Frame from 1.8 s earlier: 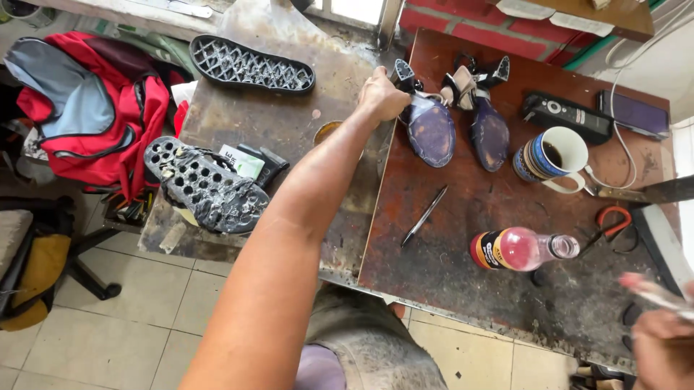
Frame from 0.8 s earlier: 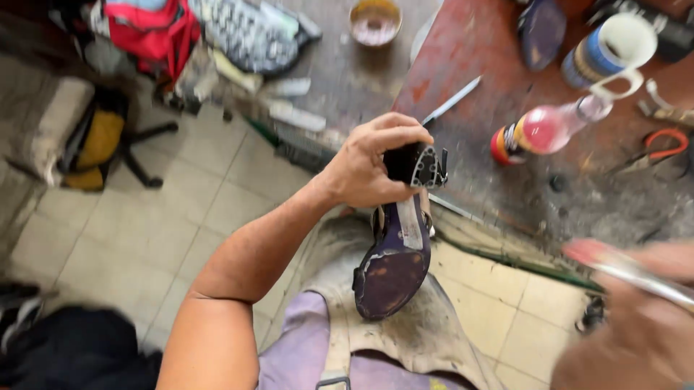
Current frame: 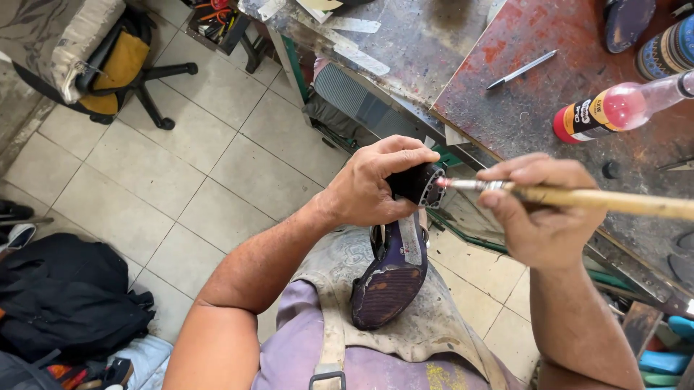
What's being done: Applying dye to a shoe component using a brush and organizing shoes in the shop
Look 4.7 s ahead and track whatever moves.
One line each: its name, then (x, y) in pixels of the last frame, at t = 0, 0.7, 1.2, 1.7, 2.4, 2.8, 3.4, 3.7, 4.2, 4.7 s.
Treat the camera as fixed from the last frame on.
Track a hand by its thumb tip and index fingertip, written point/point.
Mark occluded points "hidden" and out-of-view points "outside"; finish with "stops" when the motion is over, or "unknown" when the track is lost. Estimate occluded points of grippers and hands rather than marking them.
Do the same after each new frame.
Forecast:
purple-soled high-heel sandal with a sticker: (396, 253) (378, 240) (380, 244) (379, 246) (371, 242) (371, 244) (369, 246) (367, 247) (355, 245) (341, 235)
long wooden-handled brush: (575, 197) (539, 248) (547, 251) (561, 180) (528, 249) (525, 244) (539, 187) (543, 170) (533, 173) (488, 244)
left hand: (418, 197)/(436, 158) (407, 189)/(423, 145) (405, 188)/(424, 147) (404, 190)/(424, 149) (403, 196)/(413, 147) (403, 193)/(413, 150) (395, 190)/(411, 149) (392, 193)/(412, 152) (377, 192)/(398, 148) (367, 181)/(384, 139)
right hand: (487, 197)/(518, 181) (455, 214)/(472, 213) (462, 218)/(469, 218) (481, 175)/(505, 163) (438, 208)/(453, 209) (437, 217)/(448, 215) (459, 181)/(487, 169) (460, 163)/(488, 154) (453, 153)/(476, 147) (406, 209)/(416, 210)

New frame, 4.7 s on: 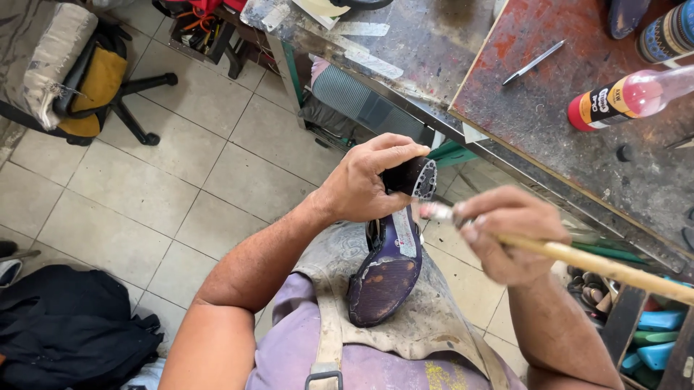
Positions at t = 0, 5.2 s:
purple-soled high-heel sandal with a sticker: (391, 251) outside
purple-soled high-heel sandal: (627, 14) outside
left hand: (410, 193)/(428, 151) outside

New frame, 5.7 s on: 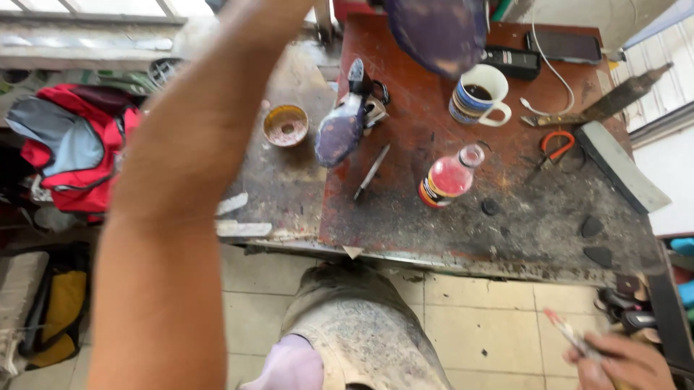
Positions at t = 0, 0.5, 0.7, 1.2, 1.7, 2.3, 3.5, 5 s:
purple-soled high-heel sandal: (367, 137) (273, 255) (212, 333) (240, 366) (268, 378) (313, 384) (320, 388) outside
long wooden-handled brush: (591, 352) (631, 199) (604, 136) (511, 118) (508, 119) (593, 110) (419, 326) (392, 350)
right hand: (597, 342)/(575, 360) (583, 186)/(572, 187) (541, 136)/(533, 139) (467, 146)/(464, 144) (458, 152)/(451, 149) (555, 108)/(533, 125) (392, 337)/(381, 326) (329, 354)/(335, 352)

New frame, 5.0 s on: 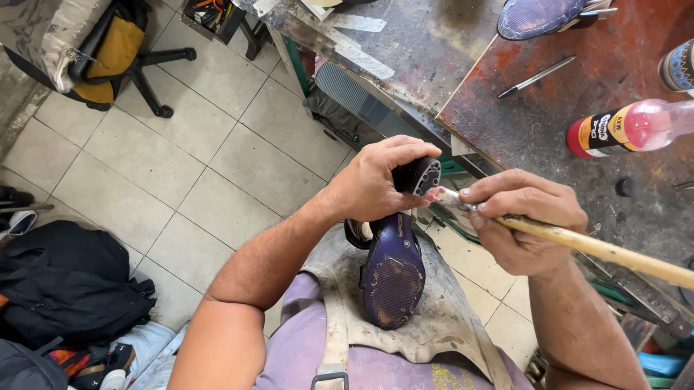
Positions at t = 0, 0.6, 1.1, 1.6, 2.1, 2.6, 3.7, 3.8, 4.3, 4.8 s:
purple-soled high-heel sandal: (395, 248) (391, 247) (390, 248) (391, 249) (391, 249) (389, 251) (379, 248) (377, 248) (367, 241) (355, 231)
long wooden-handled brush: (569, 238) (575, 238) (579, 183) (573, 197) (553, 238) (555, 256) (543, 261) (548, 242) (536, 156) (478, 200)
left hand: (436, 196)/(439, 154) (423, 207)/(435, 153) (426, 211)/(437, 156) (422, 211)/(434, 156) (424, 212)/(434, 159) (423, 213)/(433, 160) (416, 206)/(418, 158) (409, 208)/(416, 158) (390, 201)/(402, 150) (368, 184)/(384, 137)
right hand: (471, 211)/(478, 212) (484, 212)/(489, 216) (496, 169)/(532, 162) (488, 169)/(508, 164) (466, 208)/(474, 210) (464, 209)/(469, 213) (458, 223)/(460, 221) (458, 214)/(460, 214) (451, 139)/(485, 133) (398, 179)/(404, 180)

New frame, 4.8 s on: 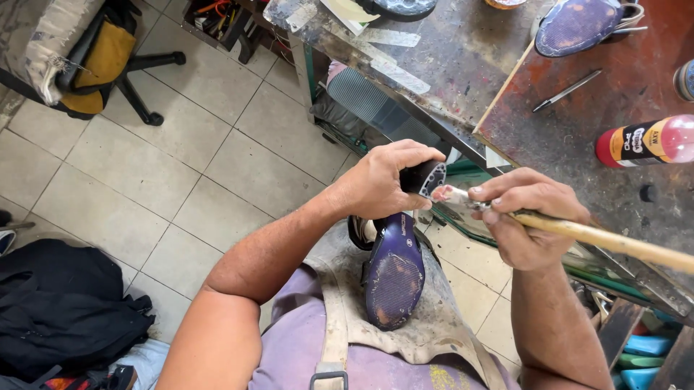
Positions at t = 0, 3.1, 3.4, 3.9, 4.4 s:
purple-soled high-heel sandal: (396, 247) (676, 59) stops
long wooden-handled brush: (573, 230) outside outside outside outside
right hand: (478, 207)/(485, 208) outside outside outside outside

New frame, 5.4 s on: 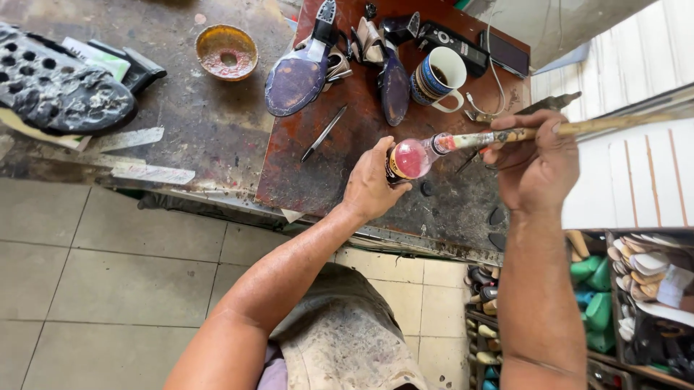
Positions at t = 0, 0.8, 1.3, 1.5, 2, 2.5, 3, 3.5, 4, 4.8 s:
long wooden-handled brush: (564, 129) (637, 257) (606, 233) (607, 236) (598, 208) (602, 208) (603, 229) (608, 221) (600, 206) (619, 169)
left hand: (408, 186)/(389, 139) (456, 242)/(452, 228) (494, 227)/(503, 210) (495, 226)/(503, 203) (496, 225)/(505, 200) (495, 225)/(505, 199) (491, 224)/(498, 200) (496, 227)/(506, 204) (494, 228)/(503, 205) (426, 180)/(399, 139)
right hand: (550, 115)/(529, 120) (595, 254)/(603, 244) (531, 225)/(540, 222) (531, 224)/(539, 223) (533, 206)/(545, 204) (534, 204)/(546, 202) (525, 223)/(534, 222) (538, 216)/(546, 216) (529, 207)/(542, 204) (576, 164)/(576, 160)

